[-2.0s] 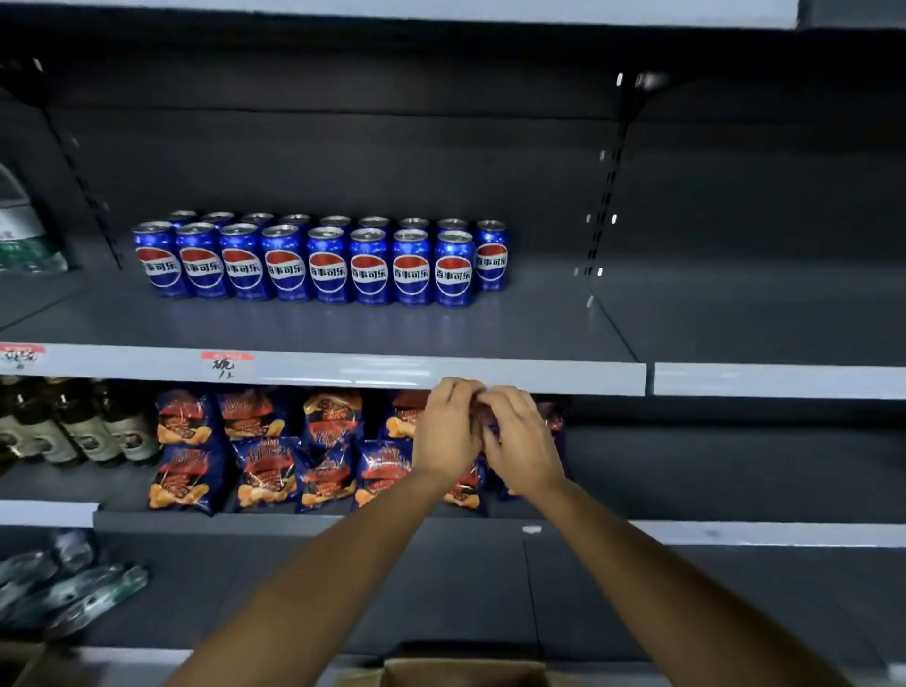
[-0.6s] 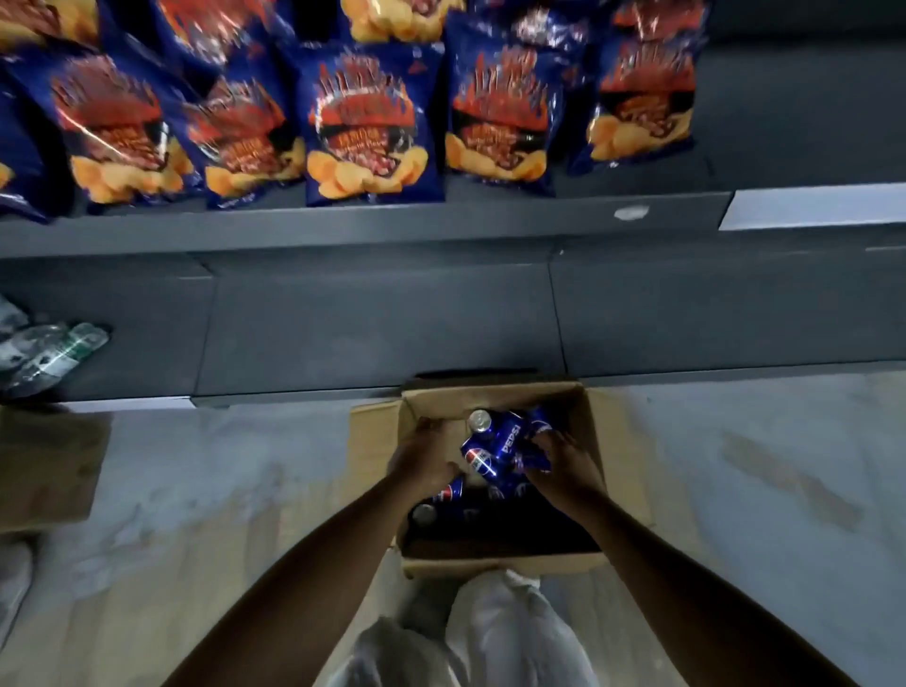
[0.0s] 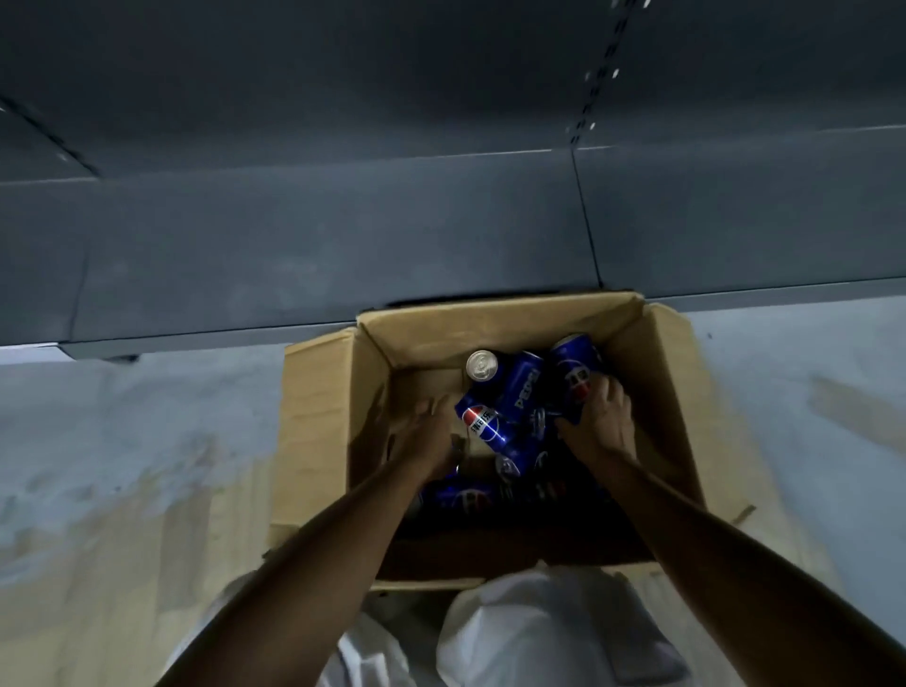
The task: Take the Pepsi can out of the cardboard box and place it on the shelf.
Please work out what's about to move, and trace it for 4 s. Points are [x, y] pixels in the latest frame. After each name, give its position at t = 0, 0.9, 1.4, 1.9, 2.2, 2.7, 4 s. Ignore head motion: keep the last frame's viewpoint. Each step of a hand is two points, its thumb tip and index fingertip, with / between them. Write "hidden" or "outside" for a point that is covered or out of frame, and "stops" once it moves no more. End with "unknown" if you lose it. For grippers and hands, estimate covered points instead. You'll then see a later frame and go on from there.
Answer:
blue Pepsi can: [575, 368] [561, 371] [544, 391] [568, 372] [687, 279] hidden hidden
left hand: [453, 431]/[450, 388] [476, 442]/[468, 381] [472, 451]/[460, 385] [472, 402]/[444, 374] [493, 468]/[463, 139] unknown
right hand: [555, 419]/[592, 377] [554, 390]/[589, 342] [533, 412]/[572, 362] [555, 426]/[591, 322] [657, 472]/[651, 206] unknown

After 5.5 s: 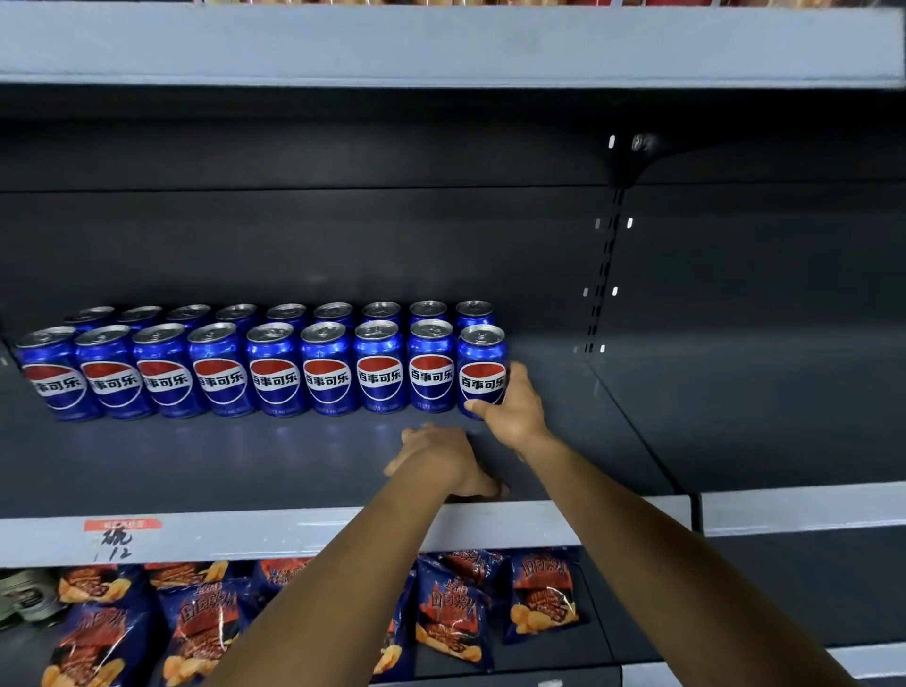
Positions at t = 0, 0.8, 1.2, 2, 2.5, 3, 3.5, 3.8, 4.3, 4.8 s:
left hand: [509, 491]/[454, 443] [505, 485]/[460, 419] [506, 486]/[464, 421] [508, 495]/[457, 446] [511, 494]/[461, 447] [514, 494]/[461, 450] [524, 469]/[519, 453] [558, 536]/[563, 535] outside outside
right hand: [465, 406]/[495, 369] [465, 399]/[505, 359] [468, 399]/[498, 360] [465, 403]/[496, 364] [467, 406]/[500, 368] [472, 432]/[516, 389] [542, 475]/[543, 453] [564, 544]/[563, 532] outside outside

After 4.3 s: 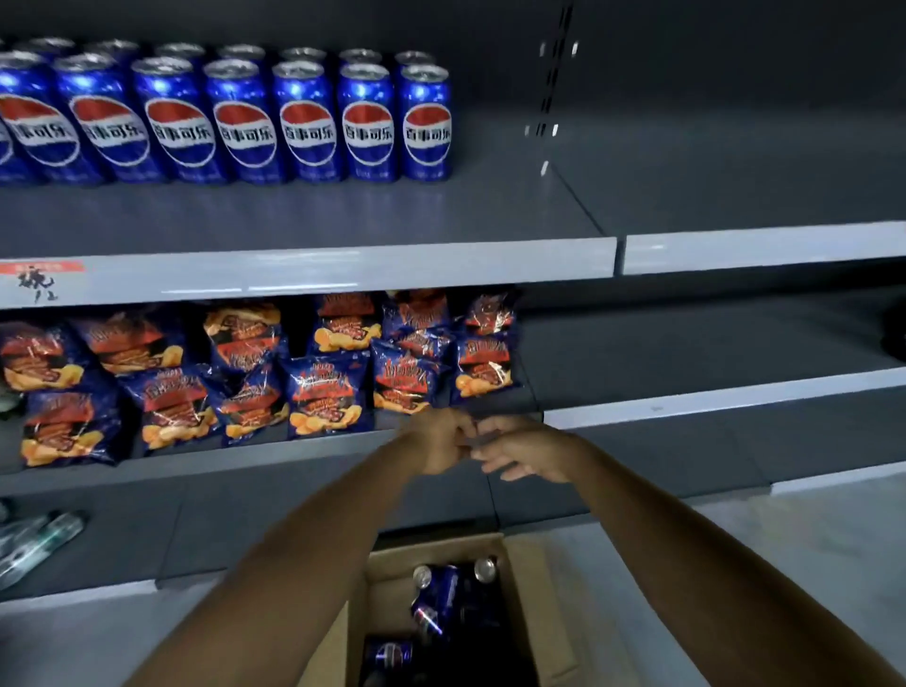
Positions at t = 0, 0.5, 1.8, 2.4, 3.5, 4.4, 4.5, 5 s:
blue Pepsi can: hidden [387, 653] hidden hidden [364, 635] [371, 436] [371, 399] [316, 244]
left hand: [467, 449]/[471, 438] [434, 571]/[418, 548] [391, 672]/[387, 647] [391, 673]/[387, 644] [383, 630]/[377, 604] [379, 382]/[393, 357] [365, 339]/[386, 322] [321, 208]/[353, 209]
right hand: [471, 453]/[470, 432] [452, 571]/[451, 558] [414, 644]/[414, 627] [408, 654]/[405, 631] [414, 624]/[391, 589] [395, 459]/[367, 414] [399, 423]/[366, 378] [347, 281]/[317, 239]

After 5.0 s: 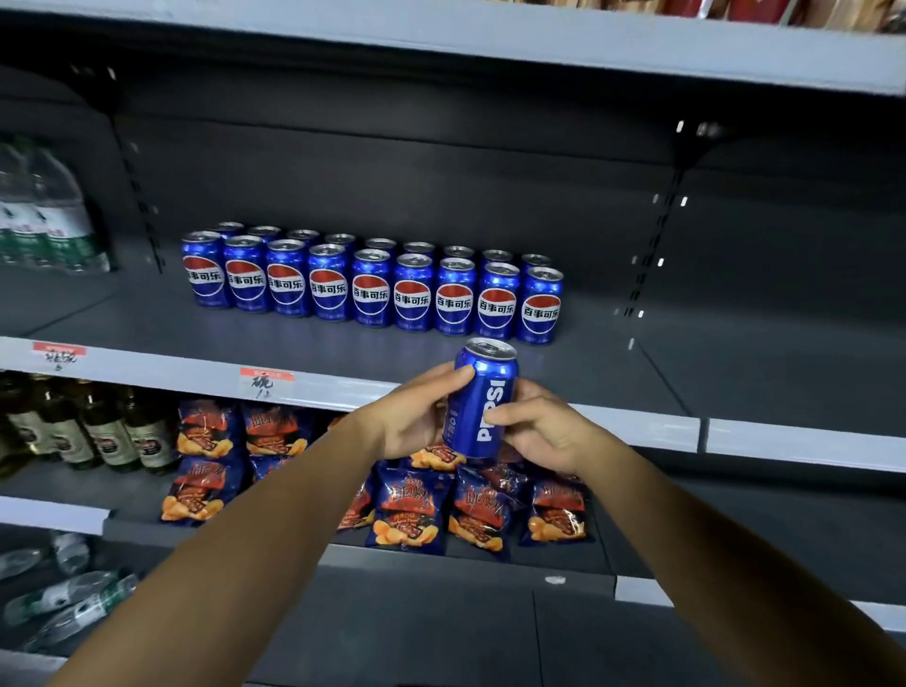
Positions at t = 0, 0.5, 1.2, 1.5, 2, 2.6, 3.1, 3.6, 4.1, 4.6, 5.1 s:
blue Pepsi can: [480, 399] [369, 318] [272, 298] [245, 293] [187, 291] [172, 286] [185, 284] stops
left hand: [477, 371]/[492, 369] [369, 310]/[375, 292] [288, 302]/[268, 277] [251, 299]/[254, 272] [159, 286]/[204, 275] [164, 304]/[182, 271] [183, 313]/[192, 285] [176, 310]/[189, 286] [184, 317]/[188, 286] stops
right hand: [482, 422]/[463, 387] [356, 336]/[367, 304] [263, 312]/[293, 288] [227, 309]/[264, 287] [193, 326]/[211, 286] [167, 321]/[199, 290] [183, 319]/[203, 292] [182, 321]/[201, 292] [188, 321]/[206, 288] [188, 318]/[206, 278] [187, 320]/[206, 289]

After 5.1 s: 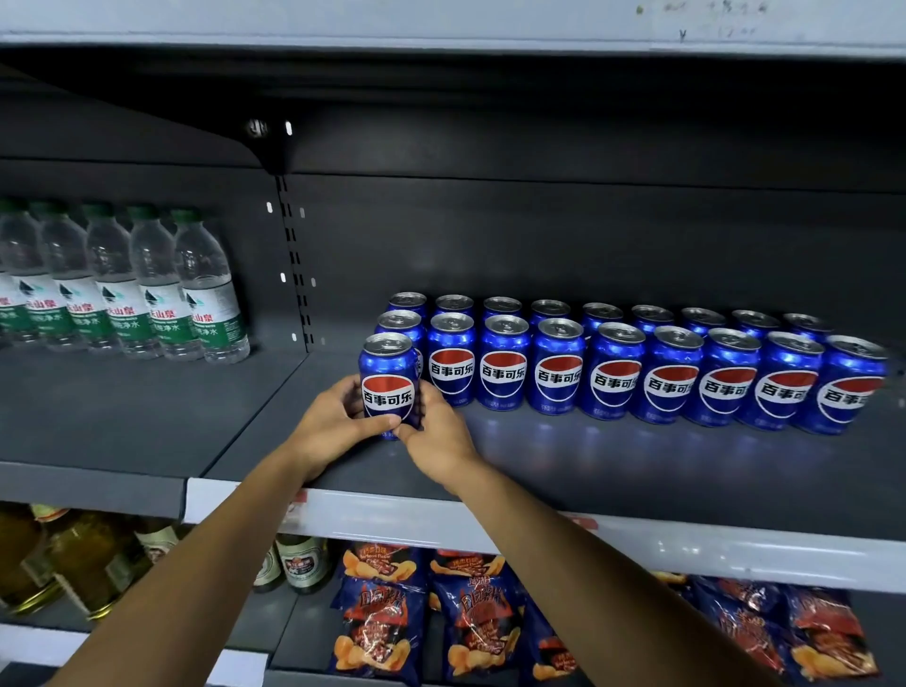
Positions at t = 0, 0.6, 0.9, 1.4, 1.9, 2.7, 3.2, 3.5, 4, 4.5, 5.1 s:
left hand: [397, 424]/[388, 383] [370, 334]/[349, 324] [528, 343]/[481, 316] [875, 533]/[840, 482] outside outside outside outside outside outside outside
right hand: [392, 429]/[402, 384] [446, 432]/[464, 391] [566, 444]/[563, 424] [855, 558]/[855, 560] outside outside outside outside outside outside outside

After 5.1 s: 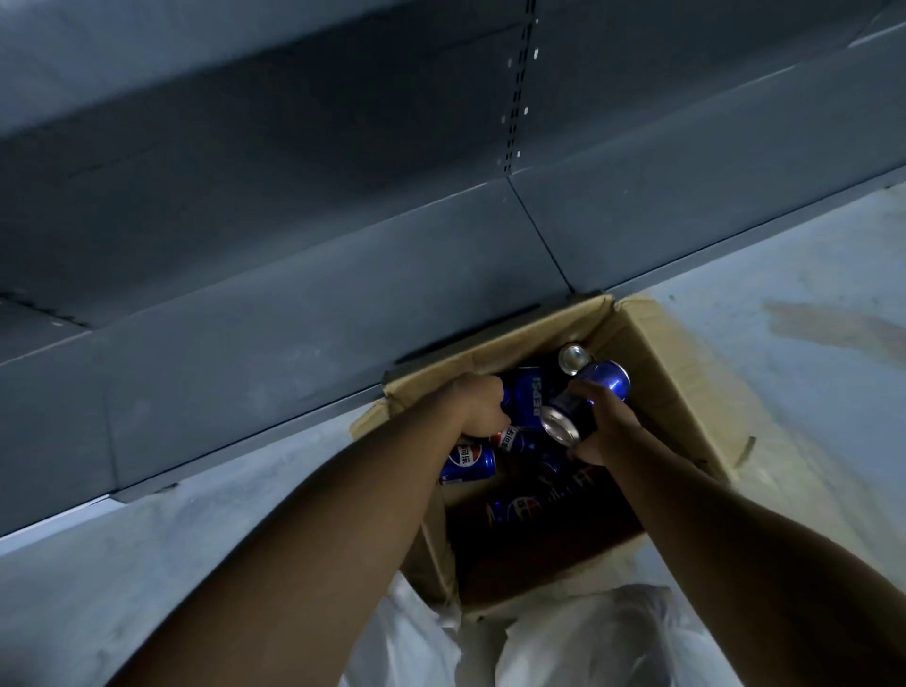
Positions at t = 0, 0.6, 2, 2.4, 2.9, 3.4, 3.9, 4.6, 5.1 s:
left hand: [507, 419]/[499, 405] [497, 323]/[454, 327] unknown
right hand: [560, 383]/[568, 396] [897, 103]/[708, 222] unknown

